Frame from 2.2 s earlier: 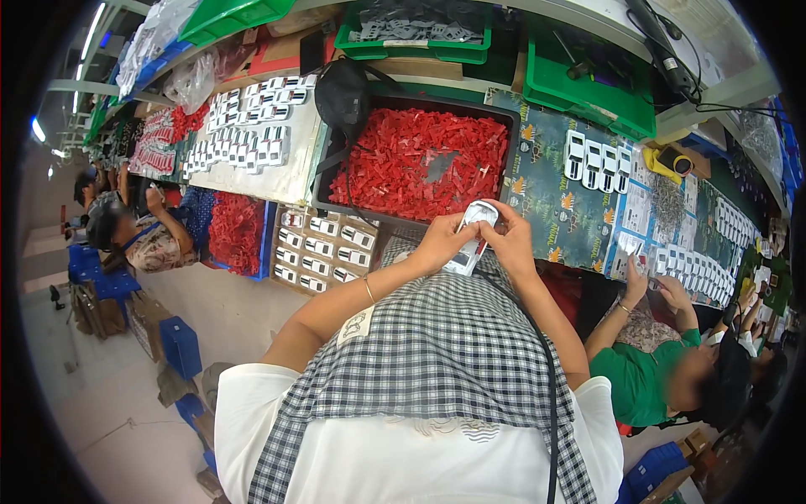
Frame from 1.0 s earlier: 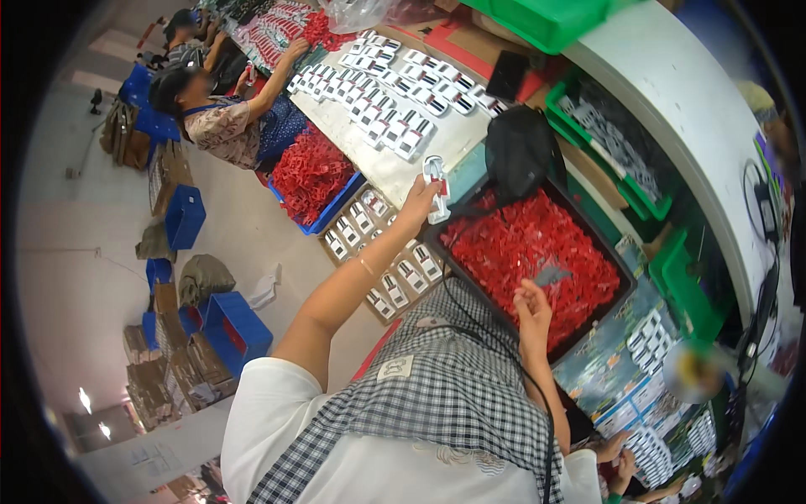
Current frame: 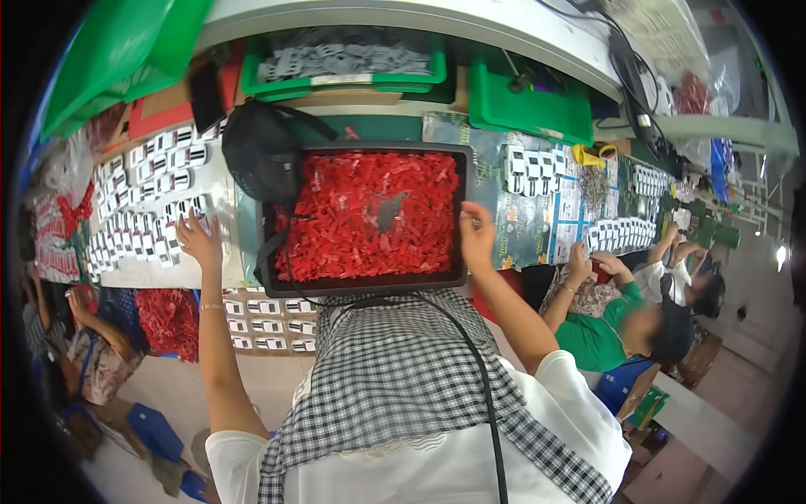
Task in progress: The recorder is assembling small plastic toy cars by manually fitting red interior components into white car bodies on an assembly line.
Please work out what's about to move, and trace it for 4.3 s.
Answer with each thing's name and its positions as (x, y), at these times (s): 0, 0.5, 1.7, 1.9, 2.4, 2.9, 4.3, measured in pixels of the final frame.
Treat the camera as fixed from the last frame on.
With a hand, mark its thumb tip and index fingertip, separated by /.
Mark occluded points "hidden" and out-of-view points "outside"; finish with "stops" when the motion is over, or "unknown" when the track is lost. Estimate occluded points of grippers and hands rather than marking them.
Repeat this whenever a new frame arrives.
white toy car body: (515, 170) (505, 168) (379, 271) (391, 261) (422, 268) (428, 281) (426, 284)
small red plastic insert: hidden hidden (410, 212) (413, 220) (413, 261) (415, 267) hidden
left hand: (214, 218)/(191, 208) (391, 242)/(396, 215) (363, 255)/(369, 247) (369, 244)/(380, 237) (397, 245)/(408, 241) (401, 255)/(414, 253) (417, 267)/(414, 258)
right hand: (463, 216)/(463, 208) (506, 188)/(514, 175) (412, 215)/(411, 209) (417, 230)/(418, 215) (423, 268)/(420, 263) (422, 269)/(423, 265) (419, 263)/(416, 240)

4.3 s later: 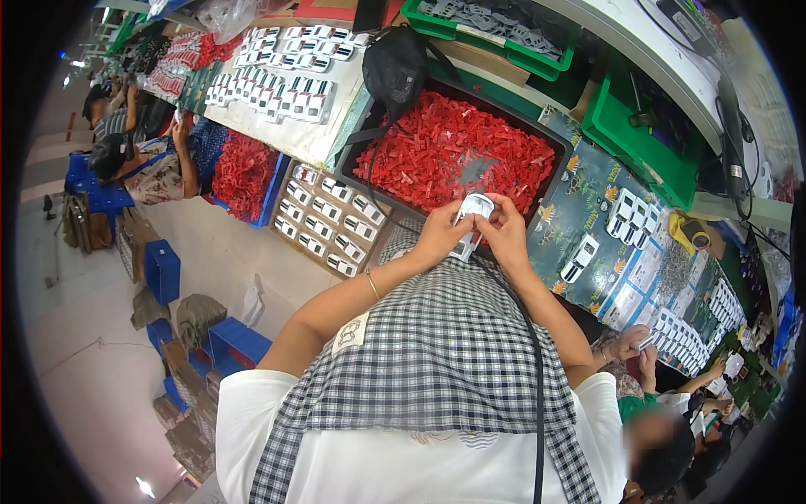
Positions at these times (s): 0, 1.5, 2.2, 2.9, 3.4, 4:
white toy car body: (470, 224) (329, 198) (332, 102) (311, 93) stops
white toy car body: (581, 258) hidden hidden hidden hidden (538, 224)
left hand: (472, 218)/(475, 212) (344, 194)/(340, 186) (356, 112)/(353, 93) (377, 135)/(371, 124) (412, 233)/(408, 223) (437, 235)/(437, 224)
right hand: (476, 217)/(484, 196) (421, 188)/(420, 180) (411, 172)/(411, 166) (479, 171)/(480, 162) (586, 221)/(599, 211) (551, 233)/(540, 226)

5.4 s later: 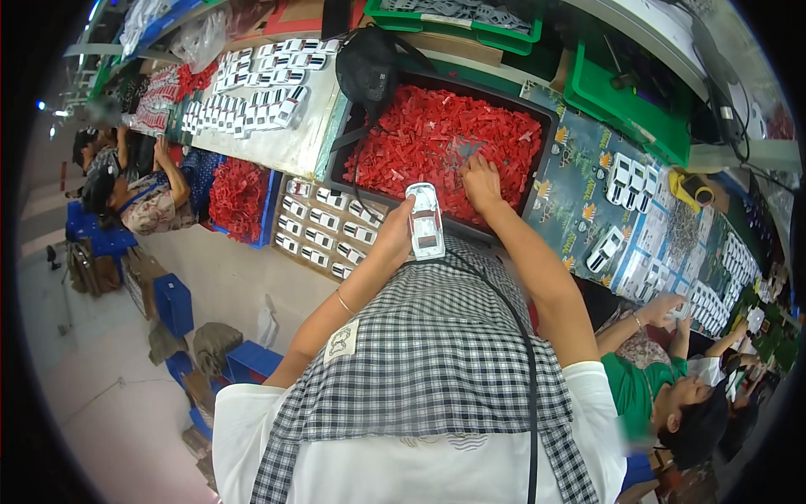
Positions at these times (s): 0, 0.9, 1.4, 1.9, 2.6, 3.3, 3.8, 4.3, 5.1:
white toy car body: (291, 106) (291, 106) (291, 106) (291, 106) (291, 106) (291, 106) (291, 106) (291, 106) (317, 115)
white toy car body: (426, 220) (450, 240) (455, 241) (459, 245) (471, 249) (468, 251) (449, 244) (325, 140) (346, 131)
left hand: (409, 196)/(430, 201) (440, 221)/(454, 224) (443, 224)/(461, 228) (460, 238)/(468, 225) (476, 244)/(480, 231) (473, 248)/(476, 236) (448, 242)/(448, 231) (318, 138)/(309, 128) (322, 126)/(314, 109)
right hand: (465, 177)/(463, 172) (455, 255)/(451, 247) (461, 247)/(463, 238) (466, 245)/(473, 213) (481, 245)/(481, 229) (478, 247)/(477, 232) (450, 238)/(451, 229) (427, 188)/(428, 171) (422, 171)/(420, 165)

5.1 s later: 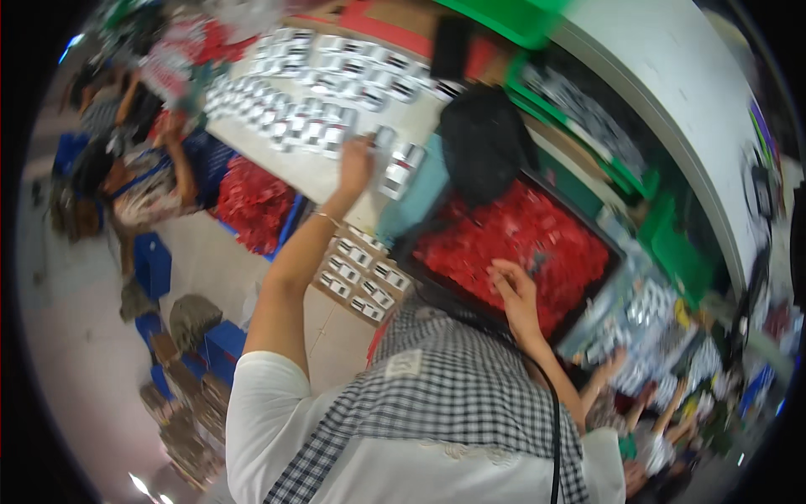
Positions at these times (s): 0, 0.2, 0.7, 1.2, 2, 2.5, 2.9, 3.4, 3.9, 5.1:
white toy car body: (375, 146) (362, 141) (339, 130) stops
white toy car body: (402, 170) (381, 152) (373, 136) (363, 139) stops
white toy car body: (603, 336) (603, 336) (588, 321) (582, 310) (478, 307) (498, 299) (516, 316) (526, 326) stops
small red plastic insert: hidden hidden hidden hidden hidden (529, 261) (517, 314) (528, 321) (528, 326) hidden
left hand: (373, 155)/(369, 133) (388, 157)/(381, 129) (391, 137)/(389, 113) (557, 340)/(584, 336) (473, 288)/(482, 287) (490, 281)/(500, 280) (513, 297)/(520, 296) (524, 308)/(530, 308) (521, 311)/(528, 312) (536, 323)/(539, 317)
right hand: (497, 274)/(494, 264) (520, 286)/(520, 277) (571, 332)/(597, 329) (587, 340)/(597, 325) (516, 248)/(515, 248) (531, 268)/(534, 263) (522, 322)/(524, 316) (530, 327)/(535, 324) (532, 336)/(532, 331) (538, 321)/(549, 302)

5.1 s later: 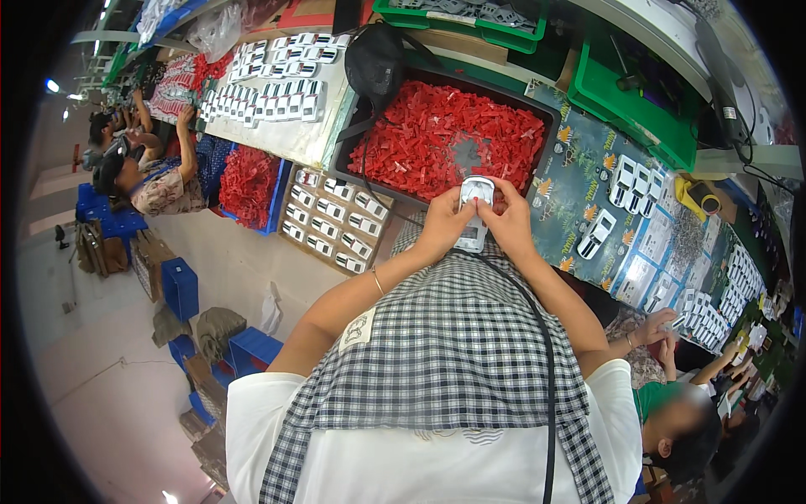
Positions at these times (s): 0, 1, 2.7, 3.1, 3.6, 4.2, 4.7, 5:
white toy car body: (474, 213) (363, 146) (346, 113) hidden hidden hidden hidden hidden
white toy car body: (596, 233) (596, 233) (597, 239) (484, 196) (387, 189) (426, 188) (463, 199) (477, 207)
small red plastic insert: hidden hidden hidden hidden hidden (455, 159) (463, 193) (475, 202)
left hand: (474, 201)/(480, 198) (362, 137)/(365, 132) (351, 120)/(344, 98) (496, 214)/(524, 204) (394, 183)/(400, 182) (412, 164)/(433, 170) (452, 170)/(470, 180) (465, 179)/(483, 187)
right hand: (480, 202)/(486, 179) (466, 181)/(469, 167) (580, 242)/(604, 247) (495, 226)/(498, 202) (454, 161)/(458, 156) (461, 168)/(465, 160) (467, 209)/(472, 201) (481, 213)/(487, 206)

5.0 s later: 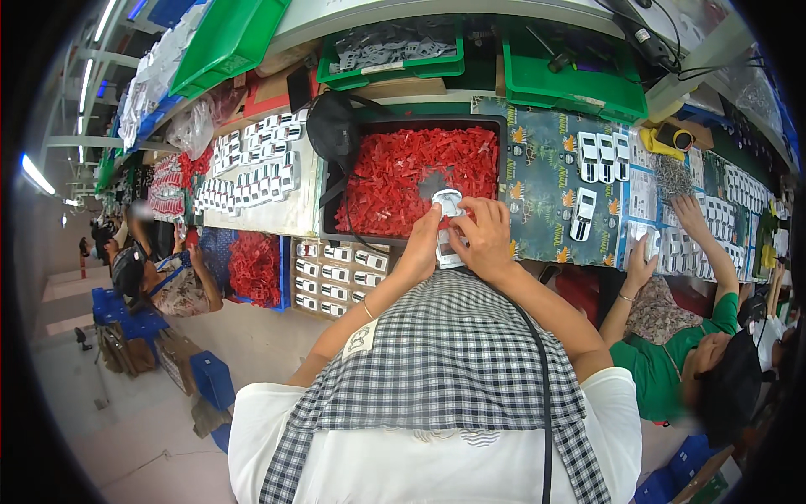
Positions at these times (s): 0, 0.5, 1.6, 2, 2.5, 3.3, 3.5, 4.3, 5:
white toy car body: (448, 227) (451, 234) (475, 248) (467, 247) (391, 220) (305, 182) (292, 184) (298, 180) (298, 180)
white toy car body: (583, 214) (583, 214) (583, 214) (583, 214) (583, 214) (598, 224) (578, 222) (404, 233) (444, 226)
small red plastic insert: (447, 223) hidden hidden hidden (391, 213) hidden hidden hidden hidden
left hand: (434, 206)/(454, 209) (436, 213)/(455, 216) (477, 239)/(480, 231) (468, 238)/(471, 230) (387, 214)/(391, 205) (314, 181)/(298, 165) (308, 175)/(291, 163) (406, 226)/(414, 225) (433, 209)/(447, 211)
right hand: (456, 231)/(458, 223) (459, 238)/(462, 233) (482, 237)/(484, 214) (474, 237)/(474, 215) (488, 219)/(496, 198) (590, 242)/(597, 241) (592, 246)/(582, 242) (476, 218)/(478, 210) (458, 224)/(460, 214)

